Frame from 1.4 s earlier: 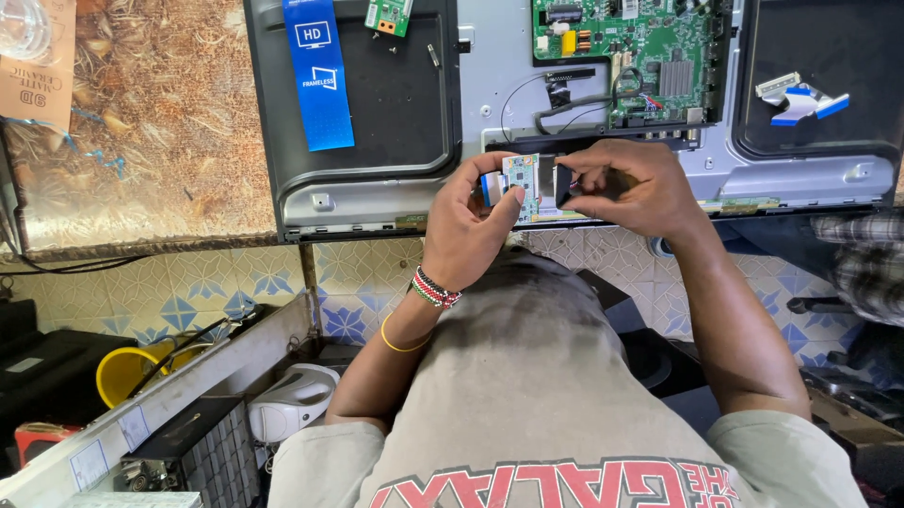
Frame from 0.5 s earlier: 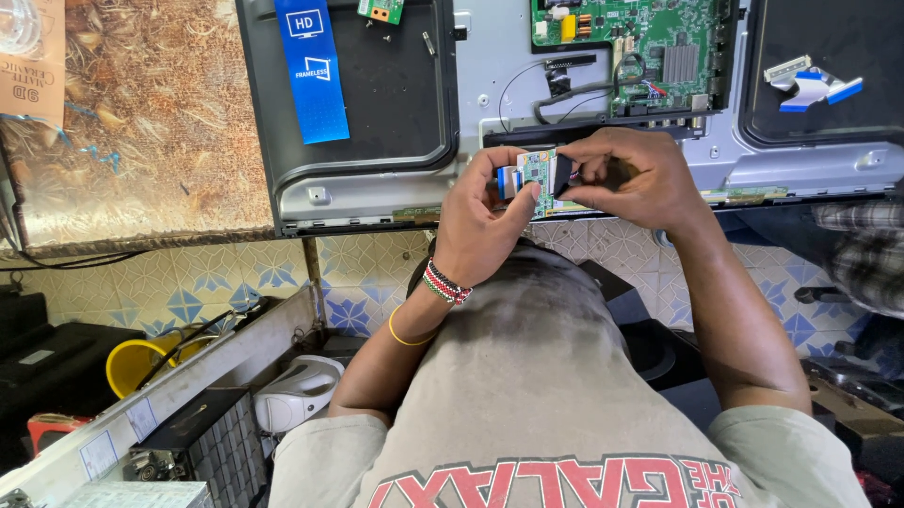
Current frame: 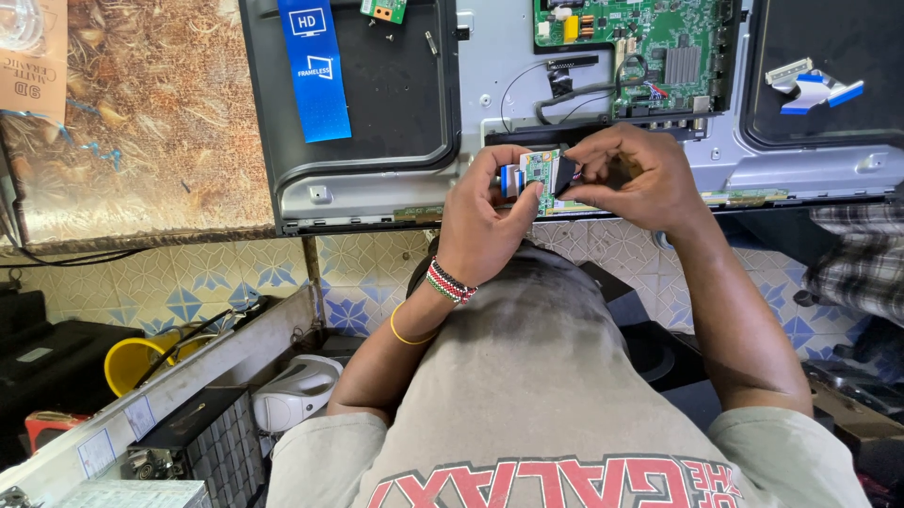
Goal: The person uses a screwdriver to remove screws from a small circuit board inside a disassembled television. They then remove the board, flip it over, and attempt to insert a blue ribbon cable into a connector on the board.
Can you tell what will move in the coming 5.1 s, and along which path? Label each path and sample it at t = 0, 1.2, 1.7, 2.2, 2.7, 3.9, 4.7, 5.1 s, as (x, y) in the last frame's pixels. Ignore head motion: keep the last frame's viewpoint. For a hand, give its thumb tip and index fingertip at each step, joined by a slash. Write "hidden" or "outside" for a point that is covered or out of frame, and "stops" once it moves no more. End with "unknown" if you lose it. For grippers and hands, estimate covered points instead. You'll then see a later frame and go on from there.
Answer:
small green circuit board: (540, 179) (543, 180) (540, 182) (537, 181) (544, 187) (582, 208) stops
black taped cable connector: (565, 175) (568, 177) (566, 177) (564, 174) (571, 174) (586, 183) stops
blue and white ribbon cable: (510, 181) (515, 182) (512, 184) (509, 182) (513, 185) (568, 225) (579, 232) (578, 238)
left hand: (534, 184)/(528, 157) (541, 186)/(536, 165) (537, 185)/(530, 165) (534, 184)/(528, 161) (535, 193)/(534, 170) (549, 221)/(549, 184) (558, 214)/(561, 174) (565, 218)/(565, 179)
right hand: (570, 198)/(575, 153) (567, 196)/(574, 157) (565, 197)/(569, 158) (564, 195)/(567, 158) (617, 180)/(612, 149) (594, 234)/(620, 203) (597, 245)/(628, 188) (609, 234)/(622, 199)

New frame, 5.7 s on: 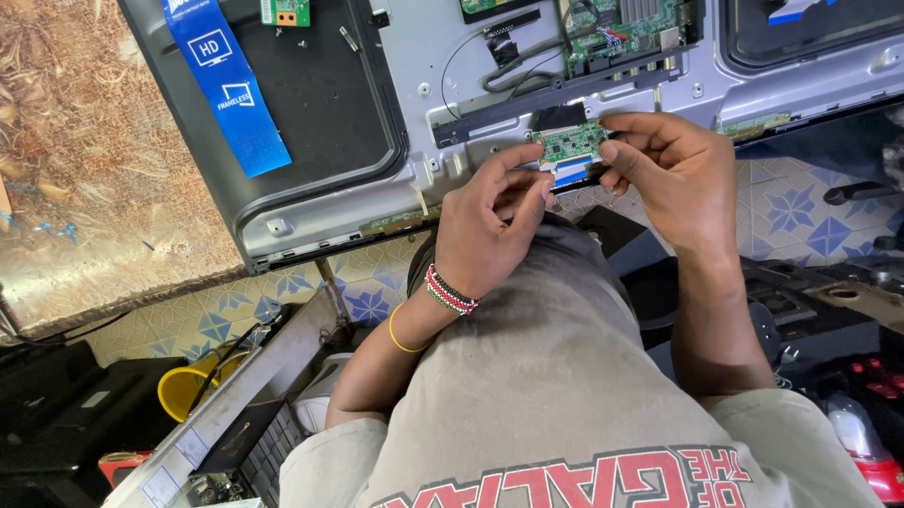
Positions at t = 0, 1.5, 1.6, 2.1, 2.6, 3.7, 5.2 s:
left hand: (549, 186)/(538, 150) (562, 171)/(558, 123) (548, 168)/(543, 130) (553, 174)/(536, 167) (559, 171)/(541, 167) (541, 181)/(535, 173) (547, 188)/(542, 167)
right hand: (602, 143)/(605, 124) (608, 129)/(608, 112) (605, 132)/(607, 114) (601, 145)/(606, 120) (596, 156)/(615, 117) (585, 163)/(610, 115) (591, 167)/(610, 106)

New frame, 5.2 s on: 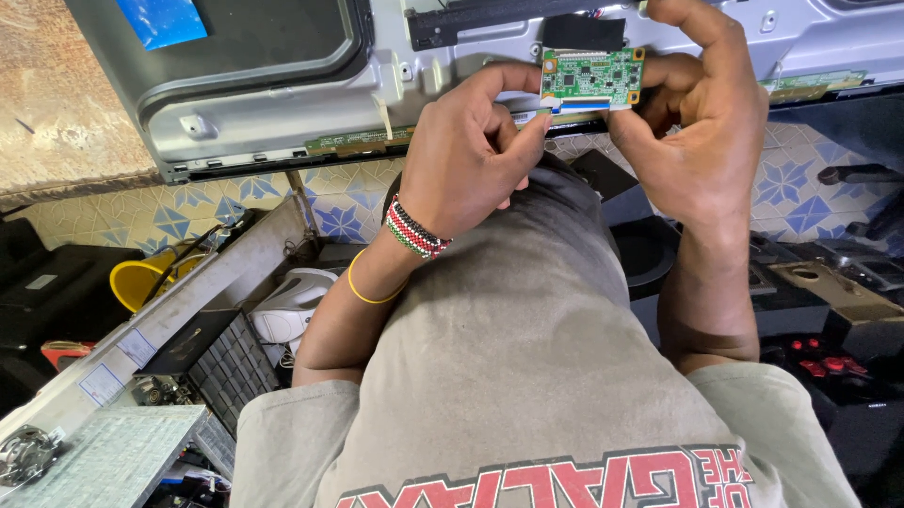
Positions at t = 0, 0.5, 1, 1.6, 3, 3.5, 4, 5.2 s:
left hand: (548, 123)/(548, 92) (534, 118)/(536, 105) (541, 111)/(535, 107) (547, 113)/(528, 104) stops

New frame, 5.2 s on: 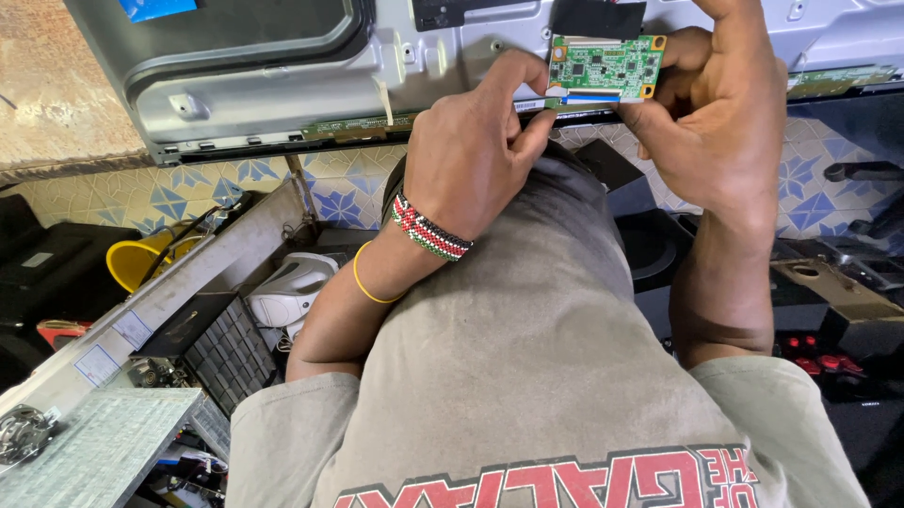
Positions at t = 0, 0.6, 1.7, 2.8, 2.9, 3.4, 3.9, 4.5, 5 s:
black taped cable connector: (597, 18) (597, 17) (597, 25) (592, 22) (593, 24) (589, 35) (594, 26) stops
right hand: (624, 98)/outside (617, 100)/outside (617, 100)/outside (587, 98)/(635, 5) (599, 97)/(634, 3) (620, 104)/(639, 10) (585, 106)/(624, 0) (602, 93)/(626, 33) (624, 101)/(630, 17)

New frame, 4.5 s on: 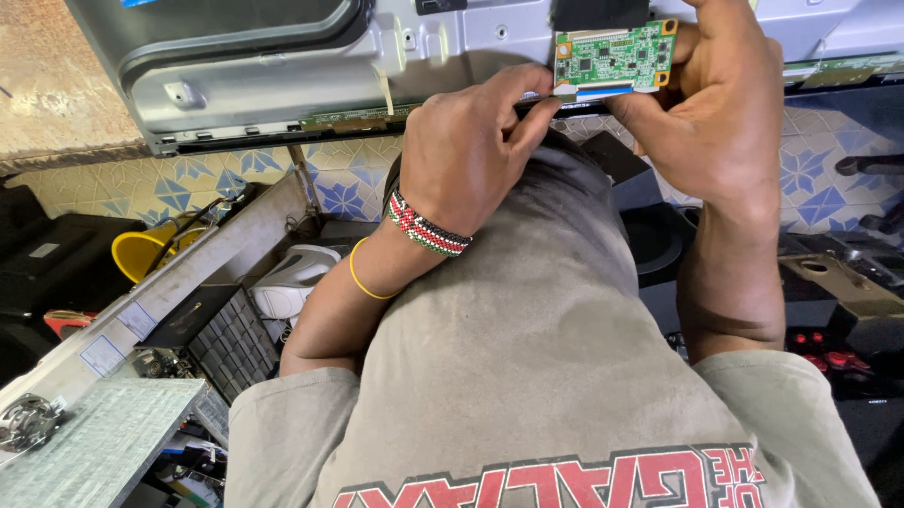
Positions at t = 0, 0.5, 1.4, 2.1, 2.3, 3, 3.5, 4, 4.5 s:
blue and white ribbon cable: (605, 92) (599, 84) (596, 87) (598, 97) (597, 97) (601, 97) (593, 85) (585, 93) (577, 102)
left hand: (552, 107)/(544, 94) (555, 106)/(543, 91) (551, 111)/(540, 93) (554, 110)/(538, 96) (554, 110)/(538, 97) (552, 108)/(539, 95) (549, 101)/(535, 87) (546, 113)/(537, 97) (546, 118)/(530, 109)
right hand: (609, 80)/(634, 17) (631, 89)/outside (642, 84)/(670, 36) (639, 92)/(671, 14) (606, 89)/outside (629, 95)/(670, 17) (619, 80)/outside (586, 104)/(648, 41) (605, 105)/(660, 7)

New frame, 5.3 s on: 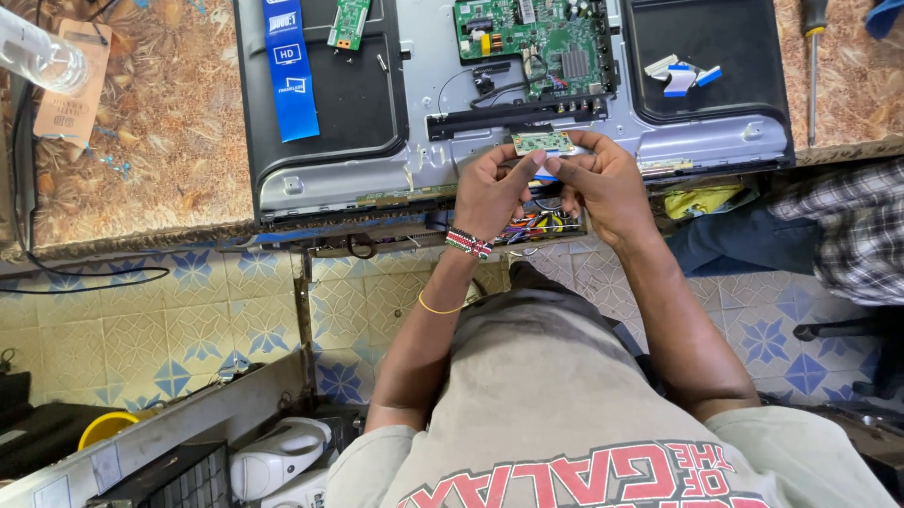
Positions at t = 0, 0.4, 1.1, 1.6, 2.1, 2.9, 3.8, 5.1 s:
small green circuit board: (542, 143) (536, 148) (527, 153) (530, 149) stops
blue and white ribbon cable: (544, 172) (536, 171) (523, 174) (526, 170) (532, 167) (520, 170) stops
left hand: (539, 155)/(533, 156) (529, 161)/(520, 163) (503, 172)/(499, 168) (512, 166)/(507, 164) (517, 158)/(514, 164) (504, 170)/(503, 162) stops
right hand: (551, 163)/(565, 135) (546, 172)/(549, 165) (540, 170)/(544, 160) (541, 174)/(544, 169) (548, 171)/(548, 172) (530, 166)/(541, 161) stops

